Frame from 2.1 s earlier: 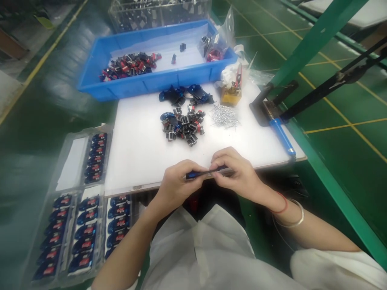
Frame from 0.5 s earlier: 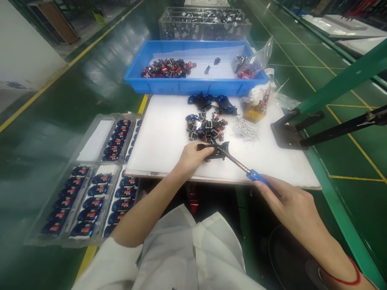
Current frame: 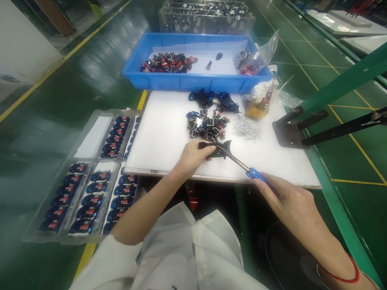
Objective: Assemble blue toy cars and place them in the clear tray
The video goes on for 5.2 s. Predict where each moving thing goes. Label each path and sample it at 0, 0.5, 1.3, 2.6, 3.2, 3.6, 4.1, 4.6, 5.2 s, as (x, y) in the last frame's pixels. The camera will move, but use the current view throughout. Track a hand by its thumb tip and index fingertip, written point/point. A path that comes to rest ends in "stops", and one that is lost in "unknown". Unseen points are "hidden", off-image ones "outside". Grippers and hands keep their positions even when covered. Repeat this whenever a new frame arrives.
blue-handled soldering iron: (249, 171) (279, 163) (263, 147) (231, 130) (228, 143) (233, 143) (222, 158) (231, 160) (228, 164)
blue toy car body: (216, 149) (216, 150) (228, 166) (178, 166) (189, 166) (200, 161) (207, 164) (211, 164) (211, 165)
small red and black toy part: hidden hidden hidden (220, 146) (222, 155) (221, 154) (212, 165) (215, 165) (214, 167)
left hand: (215, 147)/(216, 149) (216, 148)/(216, 148) (228, 183)/(222, 157) (173, 172)/(168, 160) (184, 170)/(180, 158) (195, 165)/(192, 152) (205, 171)/(203, 153) (211, 176)/(211, 156) (211, 178)/(212, 157)
right hand: (258, 181)/(252, 178) (282, 176)/(277, 182) (243, 160)/(246, 160) (225, 144)/(224, 152) (223, 154)/(225, 156) (222, 156)/(222, 154) (214, 167)/(214, 165) (217, 167)/(218, 166) (218, 168)/(221, 169)

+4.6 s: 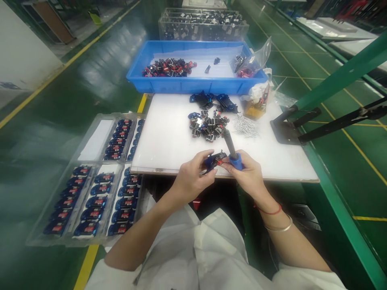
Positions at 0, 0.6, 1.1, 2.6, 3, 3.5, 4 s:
blue-handled soldering iron: (233, 154) (231, 158) (229, 155) (232, 139) (233, 132) stops
blue toy car body: (214, 160) (215, 161) (214, 160) (203, 146) (205, 147) (209, 149) (208, 151)
left hand: (215, 171)/(214, 152) (215, 173)/(215, 153) (217, 171)/(213, 152) (210, 144)/(205, 142) (210, 143)/(211, 142) (210, 148)/(211, 148) (212, 151)/(212, 147)
right hand: (220, 162)/(221, 162) (221, 163)/(224, 165) (221, 163)/(221, 164) (219, 151)/(216, 147) (218, 147)/(216, 145) (219, 147)/(217, 146) (218, 147)/(218, 148)

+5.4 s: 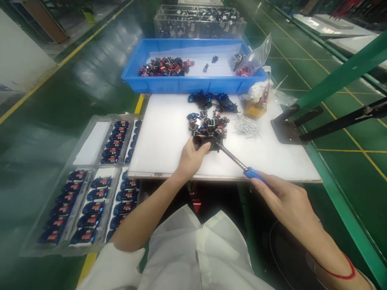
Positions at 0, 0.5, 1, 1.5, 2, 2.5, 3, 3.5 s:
blue-handled soldering iron: (247, 170) (242, 172) (242, 172) (249, 171) (245, 169) (245, 169) (262, 161) (243, 138)
blue toy car body: (207, 143) (207, 143) (208, 143) (208, 141) (207, 141) (207, 141) (208, 142) (230, 161)
left hand: (210, 143)/(208, 138) (209, 143)/(208, 139) (209, 143)/(207, 139) (209, 142)/(207, 139) (208, 142)/(207, 138) (208, 142)/(207, 139) (208, 143)/(205, 138) (222, 167)/(226, 156)
right hand: (254, 178)/(247, 176) (250, 180)/(242, 174) (249, 179)/(242, 174) (256, 178)/(248, 177) (253, 177)/(244, 173) (252, 175)/(246, 180) (270, 167)/(262, 171) (239, 145)/(240, 156)

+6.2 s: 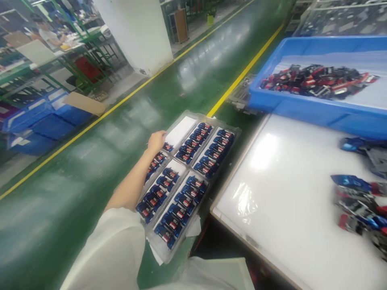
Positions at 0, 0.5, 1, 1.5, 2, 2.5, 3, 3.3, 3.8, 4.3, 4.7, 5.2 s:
blue toy car body: hidden outside (377, 183) outside outside outside outside outside outside outside outside outside
left hand: (163, 137)/(166, 135) (301, 170)/(312, 169) (371, 179)/(364, 166) outside outside outside outside outside outside outside outside outside

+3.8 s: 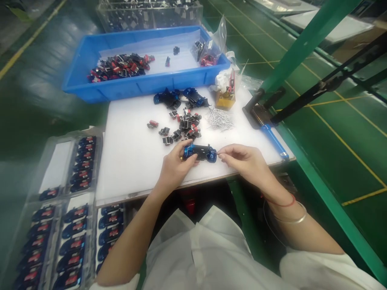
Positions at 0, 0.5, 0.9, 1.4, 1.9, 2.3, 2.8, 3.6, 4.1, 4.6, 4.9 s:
thin metal pin: (218, 154) (200, 156) (198, 156) (198, 157) (198, 156) (197, 156) (197, 156) (196, 157) (202, 156) (198, 156) (198, 156)
right hand: (217, 155)/(217, 157) (211, 161)/(203, 159) (209, 161)/(199, 161) (210, 161)/(197, 161) (209, 160)/(197, 159) (207, 160)/(198, 159) (207, 159)/(198, 158) (205, 156)/(198, 157) (212, 159)/(204, 156) (209, 158)/(198, 157) (208, 158)/(199, 157)

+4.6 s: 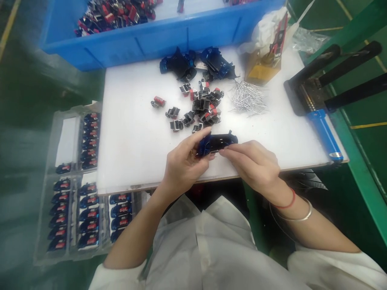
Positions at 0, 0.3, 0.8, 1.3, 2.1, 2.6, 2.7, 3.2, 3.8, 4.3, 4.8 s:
blue toy car body: (217, 143) (218, 143) (218, 143) (217, 143) (217, 144) (217, 145) (217, 145) (217, 145) (213, 142) (213, 151) (225, 177)
left hand: (212, 155)/(210, 129) (211, 155)/(211, 130) (212, 155)/(210, 129) (211, 155)/(210, 130) (211, 156)/(210, 131) (210, 156)/(211, 132) (210, 156)/(211, 132) (210, 155)/(210, 131) (211, 153)/(206, 129) (209, 154)/(207, 139) (221, 182)/(228, 177)
right hand: (230, 155)/(216, 153) (229, 154)/(217, 152) (230, 155)/(217, 152) (229, 156)/(219, 154) (229, 157)/(217, 153) (229, 159)/(217, 155) (229, 159)/(218, 155) (228, 158)/(213, 155) (224, 153)/(214, 152) (222, 159)/(220, 164) (233, 173)/(230, 178)

